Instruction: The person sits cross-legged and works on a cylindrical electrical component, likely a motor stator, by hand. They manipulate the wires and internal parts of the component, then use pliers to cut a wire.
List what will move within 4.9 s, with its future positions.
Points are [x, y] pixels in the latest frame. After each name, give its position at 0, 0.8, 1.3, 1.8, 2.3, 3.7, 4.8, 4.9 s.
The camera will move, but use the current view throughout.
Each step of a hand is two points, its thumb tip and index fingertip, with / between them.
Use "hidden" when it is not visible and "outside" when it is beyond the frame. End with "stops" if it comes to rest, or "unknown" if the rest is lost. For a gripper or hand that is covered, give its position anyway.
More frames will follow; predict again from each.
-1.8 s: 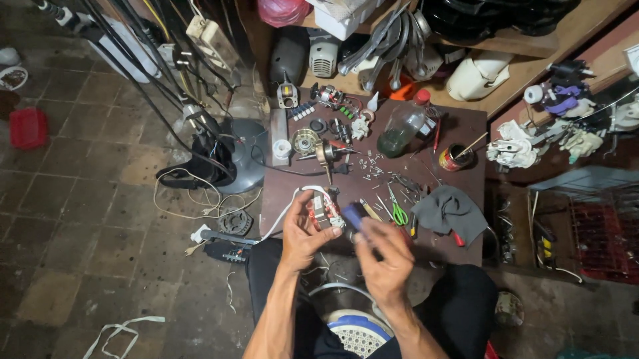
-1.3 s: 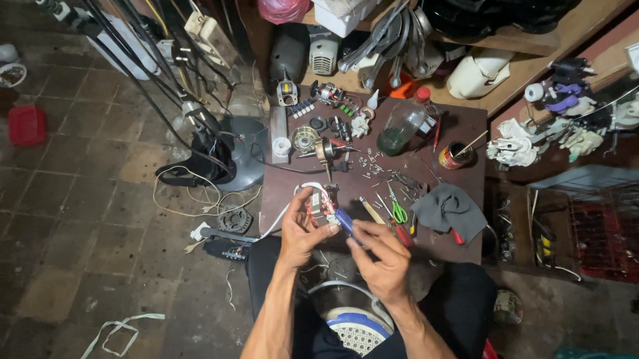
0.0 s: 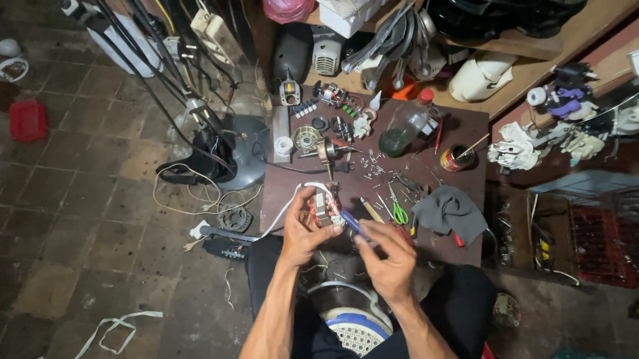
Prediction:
motor stator with copper windings and white lead: [323, 208] [320, 221] [325, 229] [325, 225] [323, 221] [315, 217] [325, 233] [325, 233]
blue lighter: [352, 222] [379, 240] [343, 239] [341, 240] [333, 286] [398, 216] hidden hidden
left hand: [340, 229]/[320, 191] [301, 227]/[329, 200] [312, 236]/[334, 209] [312, 235]/[333, 206] [316, 236]/[331, 199] [329, 240]/[311, 194] [345, 264]/[325, 209] [344, 262]/[324, 208]
right hand: [356, 240]/[360, 227] [380, 232]/[375, 211] [340, 243]/[339, 234] [339, 242]/[334, 229] [335, 287]/[326, 222] [393, 218]/[394, 211] [343, 229]/[333, 225] [344, 230]/[333, 226]

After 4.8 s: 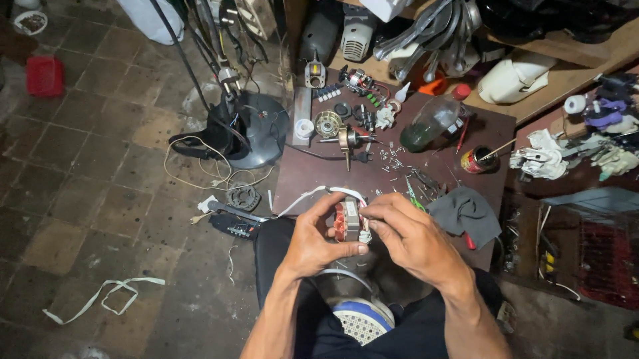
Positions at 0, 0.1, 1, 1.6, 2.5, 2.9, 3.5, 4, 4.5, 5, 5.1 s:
motor stator with copper windings and white lead: [350, 221] [350, 222] [347, 208] [314, 198] [409, 198] [386, 246] [385, 259] [364, 262] [370, 266] stops
left hand: [366, 255]/[350, 197] [365, 253]/[349, 196] [372, 222]/[324, 193] [297, 224]/[297, 217] [348, 230]/[345, 238] [368, 291]/[365, 222] [373, 311]/[344, 220] [376, 284]/[346, 238] [387, 293]/[351, 241] [383, 301]/[349, 245] [381, 302]/[351, 245]
right hand: [373, 219]/[362, 214] [373, 220]/[362, 215] [351, 223]/[376, 191] [318, 207]/[337, 183] [413, 241]/[438, 170] [403, 283]/[402, 206] [409, 288]/[395, 214] [402, 279]/[429, 254] [401, 286]/[421, 288] [401, 284]/[415, 278] [400, 285]/[412, 275]

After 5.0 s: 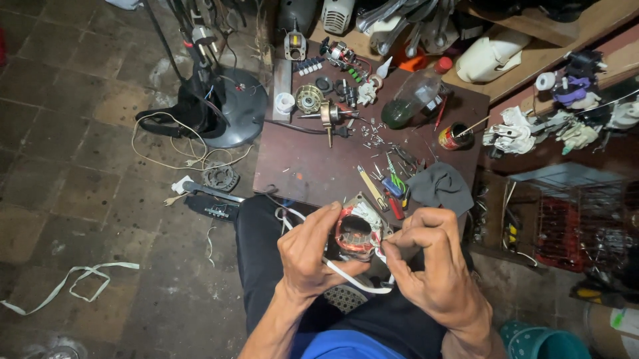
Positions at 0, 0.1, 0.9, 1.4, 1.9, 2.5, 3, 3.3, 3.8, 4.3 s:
right hand: [388, 246]/[402, 238] [387, 247]/[399, 236] [389, 243]/[409, 246] [394, 241]/[415, 244] [389, 248]/[390, 234] [390, 241]/[396, 232] [390, 243]/[392, 232] stops

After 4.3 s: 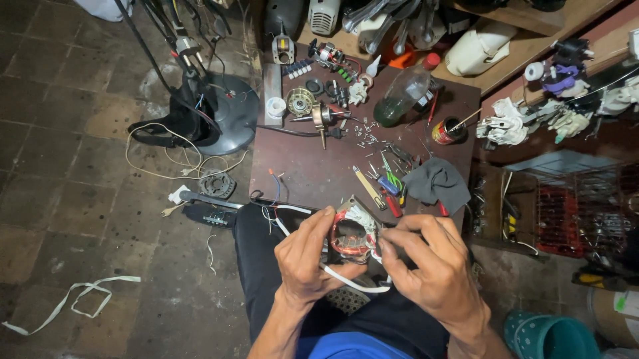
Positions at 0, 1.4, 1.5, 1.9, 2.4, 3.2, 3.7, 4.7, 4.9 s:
motor stator with copper windings and white lead: [353, 233] [355, 235] [356, 235] [356, 235] [354, 236] [356, 239] [352, 236] [364, 254] [365, 254]
left hand: [367, 258]/[332, 215] [367, 267]/[336, 215] [367, 269]/[337, 215] [366, 268]/[336, 215] [360, 267]/[332, 214] [361, 268]/[333, 219] [365, 263]/[332, 216] [363, 286]/[359, 254] [366, 287]/[362, 250]
right hand: [385, 240]/[385, 235] [385, 242]/[391, 241] [385, 242]/[390, 240] [384, 238]/[392, 242] [382, 243]/[387, 240] [384, 246]/[386, 243] [383, 248]/[392, 249] [400, 268]/[394, 260] [399, 264]/[397, 260]

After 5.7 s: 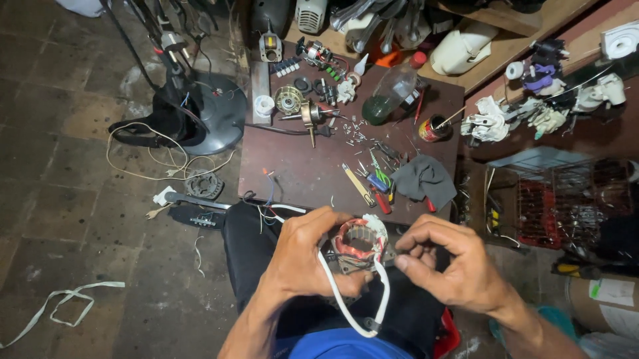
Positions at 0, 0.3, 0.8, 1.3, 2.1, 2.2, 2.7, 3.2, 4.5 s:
left hand: [365, 275]/[356, 220] [371, 271]/[350, 218] [379, 270]/[352, 219] [373, 266]/[351, 218] [381, 271]/[354, 220] [380, 269]/[354, 220] [381, 267]/[353, 217] [387, 269]/[357, 219] [386, 272]/[356, 223]
right hand: [399, 259]/[400, 253] [393, 262]/[394, 254] [394, 255]/[395, 258] [414, 252]/[415, 251] [409, 247]/[409, 253] [412, 246]/[412, 254] [417, 244]/[415, 243] [405, 251]/[409, 238] [407, 252]/[410, 249]

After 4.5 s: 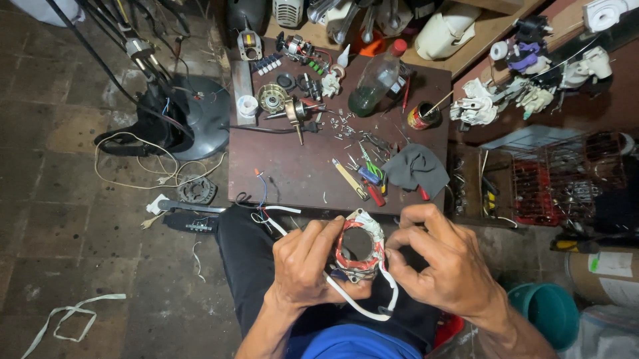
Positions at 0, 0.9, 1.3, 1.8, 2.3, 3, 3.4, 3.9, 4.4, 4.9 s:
left hand: [372, 272]/[341, 222] [371, 281]/[337, 222] [374, 284]/[339, 225] [373, 289]/[338, 225] [374, 289]/[341, 227] [375, 295]/[346, 229] [374, 286]/[342, 228] [373, 289]/[341, 231] [375, 288]/[345, 231] [378, 281]/[338, 222]
right hand: [394, 248]/[397, 245] [392, 256]/[389, 245] [394, 252]/[390, 251] [396, 255]/[391, 237] [402, 257]/[412, 242] [403, 259]/[420, 246] [410, 262]/[411, 243] [398, 262]/[394, 255] [400, 260]/[393, 254] [386, 255]/[379, 223]

